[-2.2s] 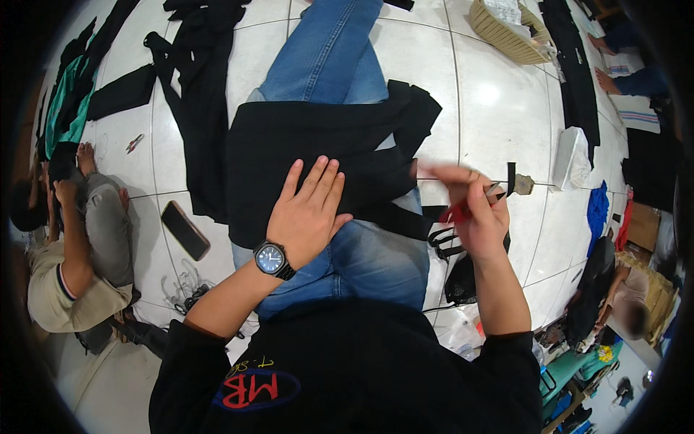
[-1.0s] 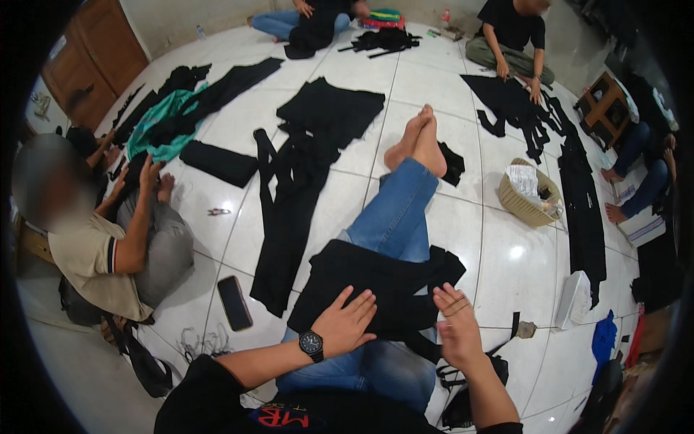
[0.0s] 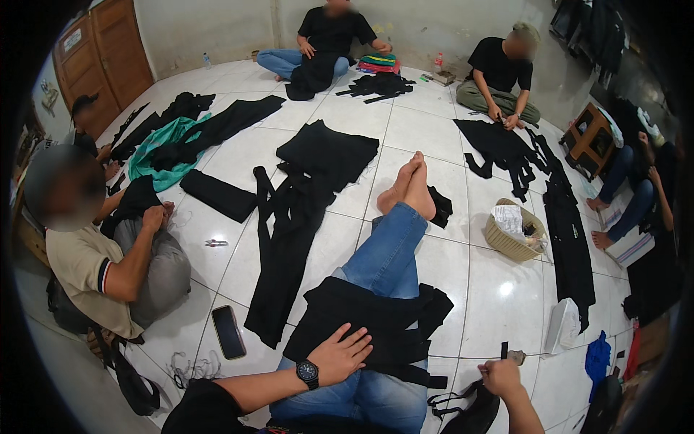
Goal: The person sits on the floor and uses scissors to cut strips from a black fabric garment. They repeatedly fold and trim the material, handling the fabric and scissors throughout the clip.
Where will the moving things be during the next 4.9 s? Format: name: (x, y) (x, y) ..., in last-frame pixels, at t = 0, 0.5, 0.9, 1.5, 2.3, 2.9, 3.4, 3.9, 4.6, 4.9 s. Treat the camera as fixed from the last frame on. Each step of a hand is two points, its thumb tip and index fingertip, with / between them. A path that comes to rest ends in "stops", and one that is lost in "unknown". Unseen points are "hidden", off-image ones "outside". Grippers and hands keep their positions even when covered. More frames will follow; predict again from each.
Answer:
black fabric panel: (363, 322) (365, 323) (355, 330) (364, 328) (356, 332) (339, 335) (346, 337) stops
red thread snips: (485, 371) (480, 376) (476, 379) (470, 385) (457, 381) (446, 377) (487, 372) (479, 389) (488, 376) (514, 368)
left hand: (364, 364)/(371, 346) (364, 366)/(371, 349) (377, 378)/(383, 358) (363, 371)/(366, 348) (358, 375)/(364, 352) (298, 351)/(292, 351) stops
right hand: (474, 374)/(478, 377) (457, 379)/(454, 377) (431, 364)/(437, 359) (473, 377)/(468, 382) (495, 374)/(503, 380) (439, 375)/(450, 376) (479, 372)/(492, 375) (488, 370)/(487, 380) (482, 372)/(490, 374) (512, 364)/(517, 367)

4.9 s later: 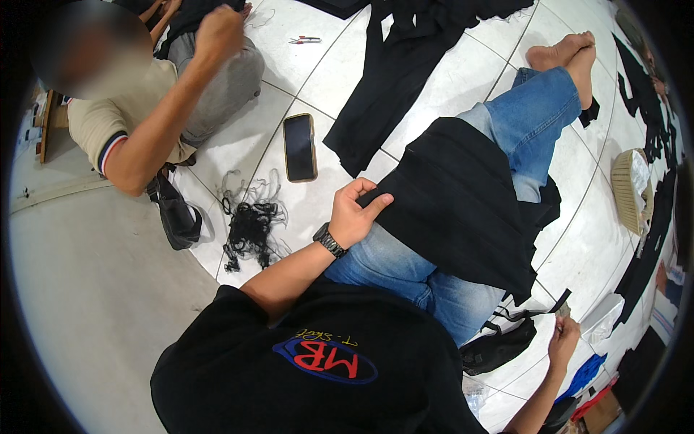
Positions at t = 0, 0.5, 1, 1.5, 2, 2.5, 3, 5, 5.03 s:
black fabric panel: (460, 201) (466, 204) (466, 204) (466, 204) (466, 204) (471, 198) (471, 202) (500, 195) (500, 195)
red thread snips: (560, 325) (523, 318) (424, 292) (482, 274) (485, 250) (451, 244) (402, 237) (615, 124) (613, 128)
black fabric strip: hidden hidden hidden hidden hidden (397, 229) (379, 249) hidden hidden
left hand: (391, 196)/(380, 196) (368, 194)/(357, 177) (380, 228)/(382, 224) (234, 238)/(227, 232) (248, 211)/(243, 204) (362, 211)/(367, 171) (361, 239)/(391, 200) (341, 147)/(341, 139) (351, 149)/(355, 145)
right hand: (561, 321)/(562, 326) (612, 325)/(607, 315) (430, 261)/(399, 231) (457, 269)/(455, 261) (481, 252)/(481, 224) (439, 248)/(446, 238) (391, 238)/(393, 225) (598, 98)/(594, 125) (598, 134)/(587, 158)

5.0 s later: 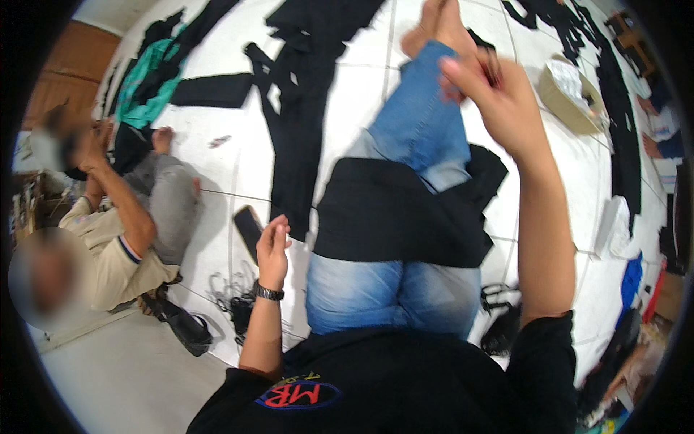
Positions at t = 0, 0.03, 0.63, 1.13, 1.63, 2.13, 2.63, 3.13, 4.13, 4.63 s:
black fabric panel: (401, 215) (401, 215) (411, 236) (417, 226) (416, 225) (414, 224) (414, 223) (407, 225) stops
red thread snips: (488, 67) (489, 73) hidden hidden (486, 260) (481, 248) (487, 248) hidden hidden hidden
left hand: (279, 226)/(280, 217) (287, 224)/(293, 217) (252, 206)/(248, 195) (462, 254)/(468, 241) (469, 218)/(460, 208) (473, 219)/(460, 212) (475, 222)/(462, 215) (448, 266)/(461, 222) (426, 258)/(434, 229) (427, 259)/(432, 231)
right hand: (451, 57)/(468, 85) (475, 91)/(482, 121) (486, 300)/(488, 299) (473, 287)/(477, 286) (468, 260)/(471, 250) (457, 250)/(459, 250) (472, 245)/(468, 244) (540, 240)/(537, 241) (541, 264)/(542, 267) (508, 274)/(513, 271)

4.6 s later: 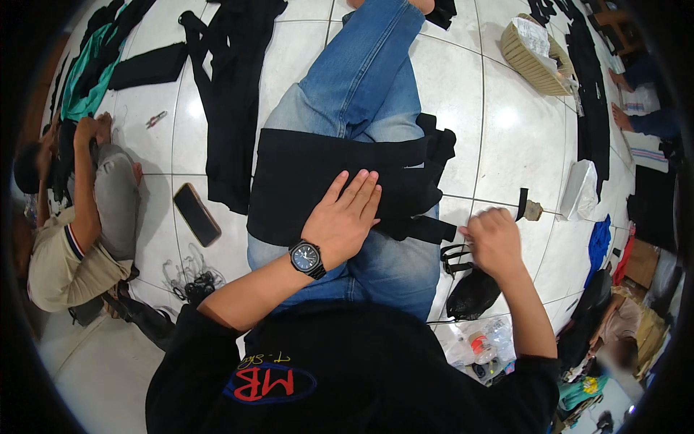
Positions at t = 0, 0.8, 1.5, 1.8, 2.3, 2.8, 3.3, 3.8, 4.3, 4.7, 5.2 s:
red thread snips: hidden hidden (465, 273) (470, 275) (477, 277) (483, 279) (503, 262) (520, 247) (534, 233) (527, 232) (517, 231)
loop of black thread: hidden hidden hidden hidden (473, 199) hidden hidden hidden hidden (494, 184) (488, 187)
right hand: (469, 232)/(473, 229) (488, 243)/(490, 246) (467, 244)/(452, 270) (471, 239)/(475, 239) (451, 222)/(458, 212) (474, 245)/(472, 256) (503, 233)/(511, 237) (454, 221)/(462, 223) (528, 226)/(535, 234) (465, 200)/(475, 176) (508, 226)/(517, 231)

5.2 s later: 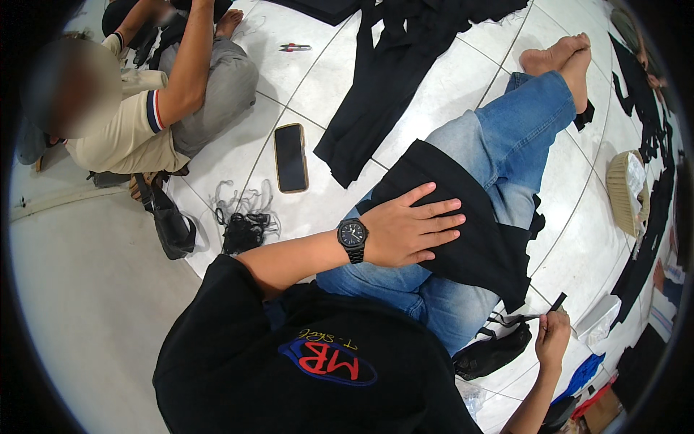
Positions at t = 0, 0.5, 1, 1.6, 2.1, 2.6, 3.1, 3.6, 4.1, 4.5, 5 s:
red thread snips: (547, 324) hidden hidden (530, 331) (508, 328) (461, 321) (459, 307) (499, 268) (486, 262) (438, 256) (402, 248)
black fabric strip: hidden hidden hidden hidden hidden hidden hidden hidden hidden (393, 248) (385, 262)
loop of black thread: (557, 281) (551, 280) (546, 279) hidden hidden (499, 252) (275, 178) hidden hidden hidden hidden
left hand: (431, 257)/(458, 234) (431, 257)/(456, 234) (395, 209)/(362, 195) (399, 203)/(362, 207) (393, 202)/(362, 204) (472, 275)/(487, 245) (273, 186)/(269, 185) (215, 226)/(218, 202) (336, 192)/(339, 168) (359, 228)/(380, 191) (361, 249)/(401, 208)
right hand: (543, 317)/(546, 324) (558, 326)/(559, 332) (526, 288)/(534, 275) (529, 316)/(533, 327) (581, 349)/(577, 359) (526, 286)/(494, 232) (483, 279)/(445, 253) (491, 268)/(499, 240) (484, 265)/(484, 240) (422, 257)/(430, 243) (386, 249)/(391, 237)

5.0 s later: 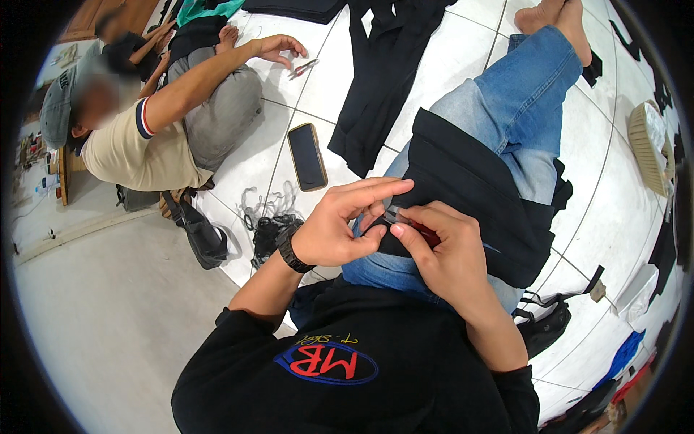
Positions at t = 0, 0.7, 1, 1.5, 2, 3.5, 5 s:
black fabric panel: (475, 193) (473, 187) (473, 187) (473, 187) (495, 201) (497, 203) (494, 197)
red thread snips: (415, 227) (460, 242) (564, 164) hidden hidden (542, 250) (548, 240)
black fabric strip: (399, 243) (403, 237) (423, 231) (466, 80) hidden hidden hidden
left hand: (374, 232)/(408, 185) (371, 228)/(388, 168) (336, 181)/(340, 128) (274, 147)/(267, 126) (399, 154)/(397, 146) (547, 205)/(543, 192) (549, 210)/(543, 194)
right hand: (397, 229)/(403, 216) (420, 239)/(448, 232) (502, 303)/(530, 301) (629, 66)/(633, 57) (578, 209)/(587, 231) (548, 238)/(541, 236) (529, 230)/(528, 234)

